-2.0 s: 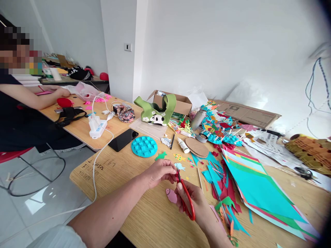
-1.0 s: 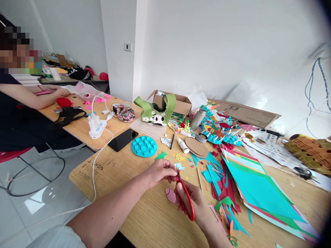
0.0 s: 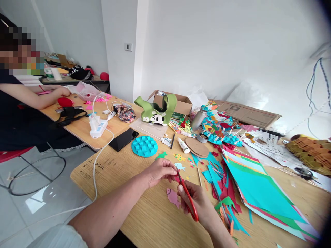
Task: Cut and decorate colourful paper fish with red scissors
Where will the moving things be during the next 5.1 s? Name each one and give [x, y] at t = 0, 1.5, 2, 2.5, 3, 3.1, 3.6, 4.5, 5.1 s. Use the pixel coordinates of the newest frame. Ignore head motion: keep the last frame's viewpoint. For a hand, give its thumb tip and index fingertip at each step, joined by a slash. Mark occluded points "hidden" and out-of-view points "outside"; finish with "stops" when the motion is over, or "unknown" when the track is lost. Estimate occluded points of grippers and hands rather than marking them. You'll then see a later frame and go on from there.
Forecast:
red-handled scissors: [188, 195] [195, 186] [192, 192] [189, 194] [204, 184] [208, 187] [204, 187] [199, 194] [198, 195]
piece of red paper: [175, 176] [175, 175] [173, 166] [168, 162] [171, 161] [173, 160] [187, 176] [188, 200] [188, 202]
left hand: [179, 173]/[175, 172] [184, 182]/[183, 183] [178, 164]/[178, 169] [171, 156]/[173, 161] [167, 153]/[173, 156] [165, 152]/[174, 155] [177, 172]/[191, 169] [183, 188]/[183, 184] [184, 193]/[184, 188]
right hand: [174, 187]/[181, 198] [182, 181]/[188, 178] [184, 188]/[188, 188] [189, 190]/[188, 192] [196, 176]/[199, 176] [197, 177]/[200, 175] [189, 182]/[190, 178] [184, 197]/[188, 192] [184, 198]/[188, 193]

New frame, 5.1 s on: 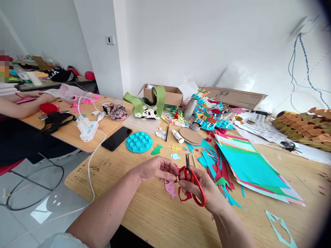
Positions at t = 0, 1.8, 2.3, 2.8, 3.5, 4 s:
red-handled scissors: [191, 180] [258, 175] [292, 185] [264, 181] [233, 176] [207, 173]
piece of red paper: [183, 189] [153, 133] [153, 135] [155, 137] [151, 140] [164, 152]
left hand: [178, 182]/[179, 177] [153, 140]/[150, 138] [155, 142]/[152, 140] [157, 144]/[154, 142] [156, 145]/[153, 141] [171, 158]/[169, 156]
right hand: [178, 186]/[182, 180] [242, 163]/[244, 173] [268, 170]/[265, 178] unknown

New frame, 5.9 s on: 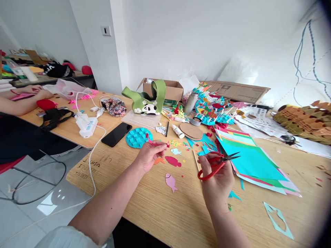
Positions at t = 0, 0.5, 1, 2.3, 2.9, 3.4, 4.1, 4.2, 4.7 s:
red-handled scissors: [216, 164] [194, 167] [244, 165] [192, 167] [194, 167] [190, 167] [181, 175] stops
piece of red paper: [155, 142] [169, 154] [159, 142] [172, 157] [173, 157] [169, 156] [171, 155] [171, 155] [165, 157]
left hand: [168, 146]/[167, 146] [182, 162]/[181, 163] [165, 143]/[163, 145] [179, 158]/[178, 162] [180, 163]/[179, 165] [176, 155]/[174, 158] [175, 154]/[171, 158] [175, 155]/[171, 158] [165, 143]/[169, 153]
right hand: [200, 156]/[207, 158] [181, 163]/[187, 161] [227, 155]/[226, 158] [179, 163]/[185, 159] [180, 163]/[187, 159] [180, 162]/[183, 162] [171, 167]/[176, 176] stops

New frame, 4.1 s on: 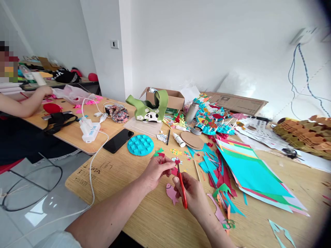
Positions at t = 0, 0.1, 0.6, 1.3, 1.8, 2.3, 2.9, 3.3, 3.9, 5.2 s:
piece of red paper: [173, 165] [173, 165] [167, 166] [170, 170] [169, 174] [168, 174] stops
left hand: [177, 164]/[173, 168] [177, 164]/[173, 167] [167, 152]/[171, 162] [176, 164]/[172, 166] [176, 165]/[173, 165] stops

